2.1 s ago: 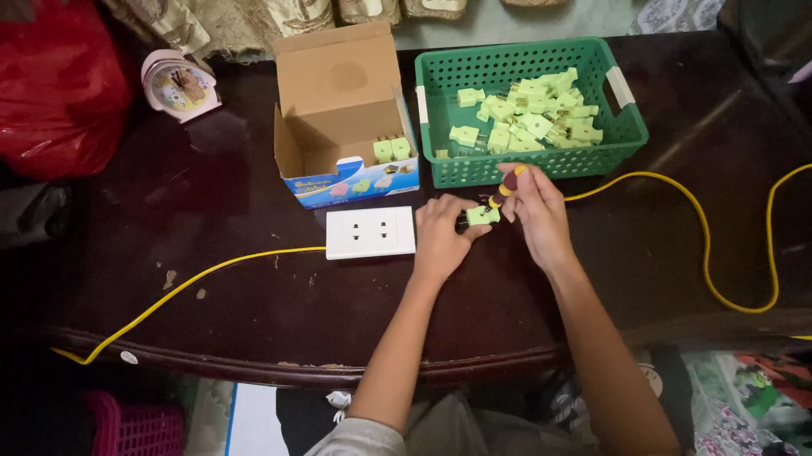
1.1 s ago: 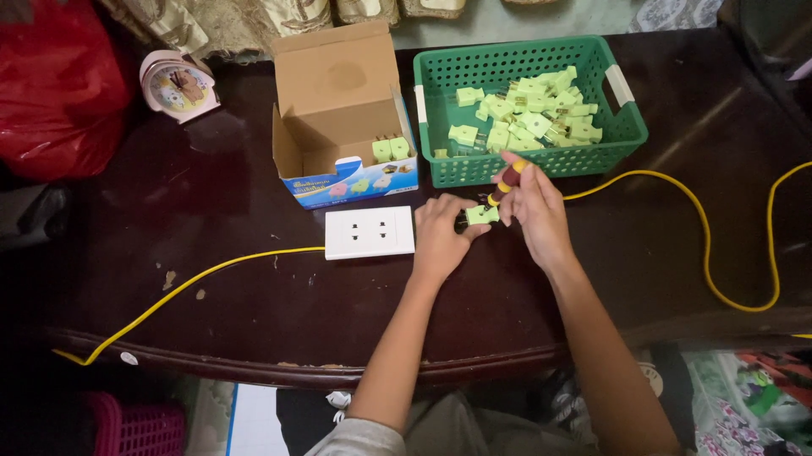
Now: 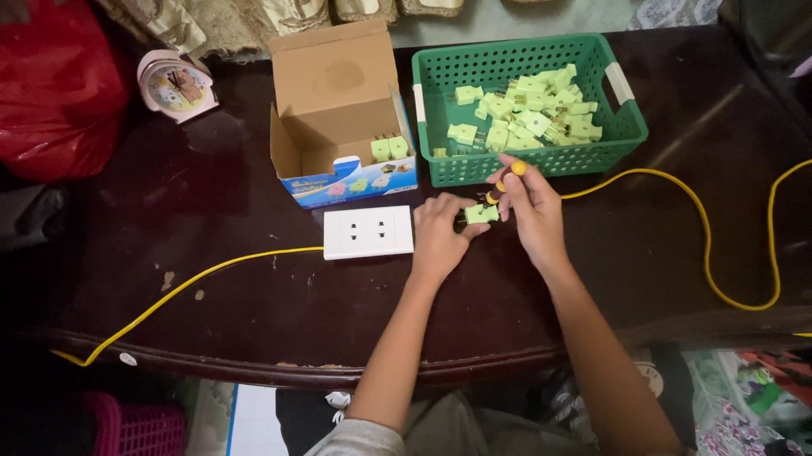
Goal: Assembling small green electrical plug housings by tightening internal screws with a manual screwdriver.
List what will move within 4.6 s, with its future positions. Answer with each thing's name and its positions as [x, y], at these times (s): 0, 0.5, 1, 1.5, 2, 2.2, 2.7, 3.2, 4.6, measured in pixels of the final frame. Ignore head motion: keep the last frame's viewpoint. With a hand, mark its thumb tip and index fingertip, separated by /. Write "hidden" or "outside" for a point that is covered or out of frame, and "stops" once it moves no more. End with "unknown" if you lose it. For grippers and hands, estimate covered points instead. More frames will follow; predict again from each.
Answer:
green plug housing base: [481, 217] [482, 217] [481, 217] [480, 217] [480, 217] [480, 217] [480, 217] [479, 216] [487, 243]
green plug housing cover: [481, 213] [482, 213] [481, 213] [480, 213] [480, 213] [480, 213] [480, 213] [479, 212] [495, 263]
left hand: [487, 228]/[474, 205] [487, 228]/[474, 206] [488, 228]/[474, 206] [487, 228]/[475, 206] [484, 228]/[474, 206] [483, 229]/[474, 206] [484, 228]/[474, 206] [483, 226]/[473, 205] [497, 256]/[486, 254]
right hand: [512, 175]/[502, 156] [508, 179]/[512, 170] [513, 177]/[505, 160] [516, 174]/[508, 148] [505, 177]/[505, 154] [507, 176]/[505, 164] [514, 174]/[509, 161] [535, 167]/[530, 155] [529, 163]/[521, 169]

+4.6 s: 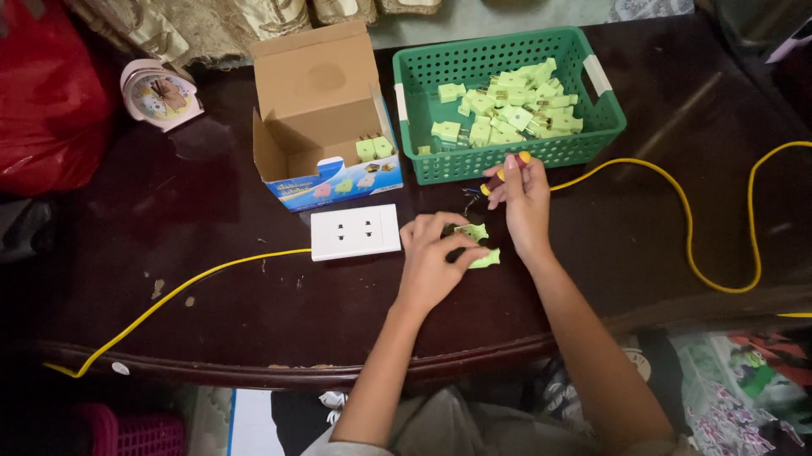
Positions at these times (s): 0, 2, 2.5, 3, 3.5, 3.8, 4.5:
red and yellow screwdriver: [497, 179] [508, 181] [510, 190] [511, 183] stops
small metal plug prong: hidden [460, 239] [460, 239] [460, 239] [460, 239] [460, 239] [465, 216]
right hand: [514, 158]/[507, 164] [521, 162]/[517, 174] [523, 167]/[516, 176] [524, 162]/[517, 170] [529, 163]/[521, 172] stops

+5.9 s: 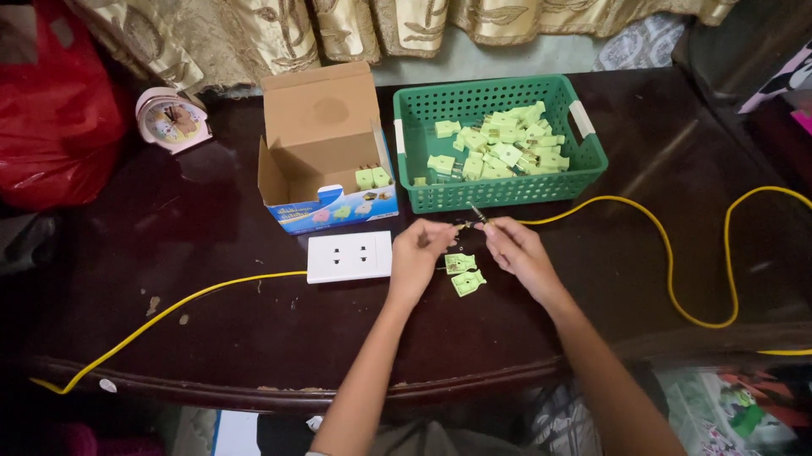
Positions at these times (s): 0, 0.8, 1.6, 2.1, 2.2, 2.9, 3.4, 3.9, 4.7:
small metal plug prong: [461, 227] [445, 215] [449, 216] [450, 218] stops
left hand: [456, 234]/[455, 229] [436, 224]/[442, 212] [445, 224]/[446, 214] [448, 226]/[449, 219] [450, 227]/[451, 220] stops
right hand: [489, 226]/[478, 228] [482, 237]/[480, 233] [477, 238]/[478, 235] [475, 243]/[476, 234] [476, 242]/[476, 232] [477, 241]/[476, 230] [475, 242]/[479, 232] [476, 238]/[481, 230] [480, 235]/[483, 232]

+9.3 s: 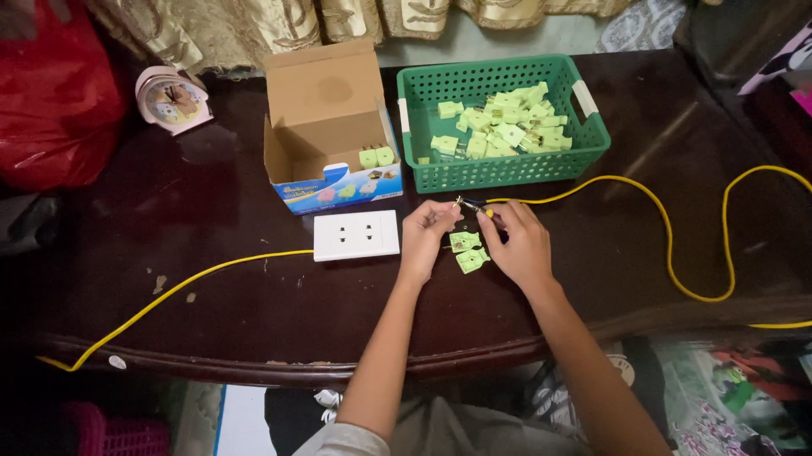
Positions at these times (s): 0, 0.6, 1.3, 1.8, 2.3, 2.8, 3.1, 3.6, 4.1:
left hand: [459, 209]/[459, 204] [459, 209]/[459, 203] [459, 209]/[459, 203] [460, 208]/[460, 203] [460, 209]/[460, 204] [460, 211]/[460, 205] [460, 209]/[460, 205] [460, 211]/[460, 206] [441, 214]/[444, 214]

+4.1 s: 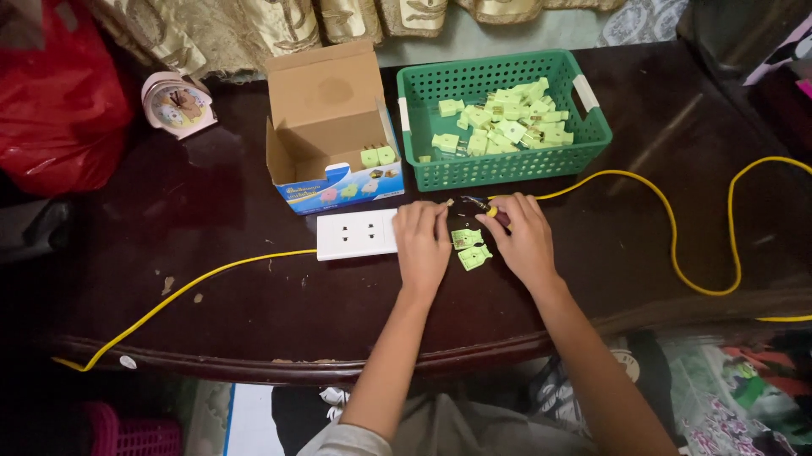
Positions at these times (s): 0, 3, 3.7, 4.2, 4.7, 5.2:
small metal plug prong: [448, 204] [445, 223] [445, 223] [450, 223] [459, 209] [453, 204]
left hand: [442, 211]/[445, 212] [487, 418]/[458, 371] [452, 254]/[452, 247] [450, 245]/[447, 249] [448, 214]/[449, 218] [445, 210]/[448, 197]

